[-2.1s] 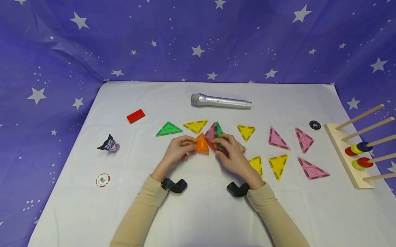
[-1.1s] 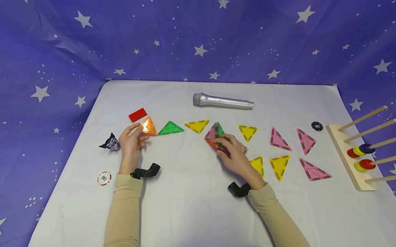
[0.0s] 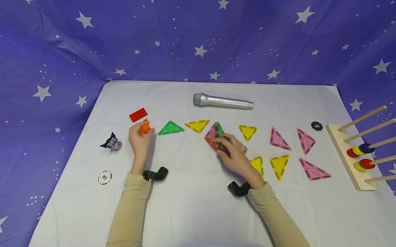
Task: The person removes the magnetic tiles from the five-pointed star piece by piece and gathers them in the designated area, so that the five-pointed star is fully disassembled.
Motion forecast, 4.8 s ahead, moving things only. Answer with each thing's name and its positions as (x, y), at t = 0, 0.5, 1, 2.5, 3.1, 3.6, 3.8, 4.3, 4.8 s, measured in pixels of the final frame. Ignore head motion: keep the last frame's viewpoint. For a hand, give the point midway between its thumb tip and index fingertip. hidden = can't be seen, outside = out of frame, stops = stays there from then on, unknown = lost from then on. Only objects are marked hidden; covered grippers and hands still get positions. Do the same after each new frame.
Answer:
pink triangular magnetic tile: (211, 133) (211, 133) (211, 134) (194, 142) (187, 148) stops
green triangular magnetic tile: (220, 130) (220, 130) (220, 130) (220, 130) (220, 130) (220, 130) (215, 138) (213, 137) (217, 134)
left hand: (150, 125) (203, 136) (214, 136) (199, 143) (192, 149) (200, 143) (212, 141) (220, 138) (218, 139)

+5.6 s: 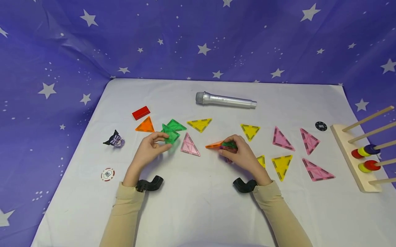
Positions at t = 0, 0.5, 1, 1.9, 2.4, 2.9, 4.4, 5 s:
green triangular magnetic tile: (170, 134) (167, 148) stops
orange triangular magnetic tile: (213, 145) (213, 145) (213, 145) (218, 143) (204, 139) (149, 145) (145, 149) (145, 149)
left hand: (169, 142) (164, 156) (191, 145) (214, 140) (199, 139) (142, 146) (220, 147) (217, 149)

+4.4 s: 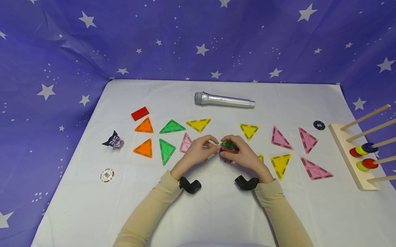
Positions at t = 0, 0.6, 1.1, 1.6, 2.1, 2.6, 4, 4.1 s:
purple triangular magnetic tile: (224, 150) (222, 150) (221, 153) (220, 152) (209, 132) (224, 125) (221, 126) (221, 126)
pink triangular magnetic tile: (228, 160) (229, 161) (229, 160) (228, 160) (228, 158) (228, 158) (217, 163) (217, 163)
left hand: (219, 147) (216, 148) (216, 150) (215, 151) (203, 130) (220, 122) (227, 154) (227, 154)

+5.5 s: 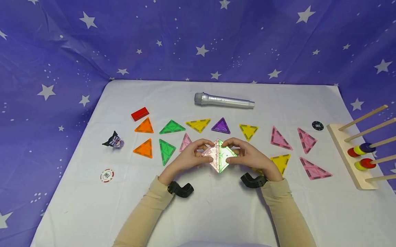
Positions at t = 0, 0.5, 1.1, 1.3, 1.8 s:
pink triangular magnetic tile: (213, 156) (206, 152) (210, 170) (213, 173) (213, 172)
left hand: (212, 153) (206, 154) (210, 169) (214, 171) (208, 165)

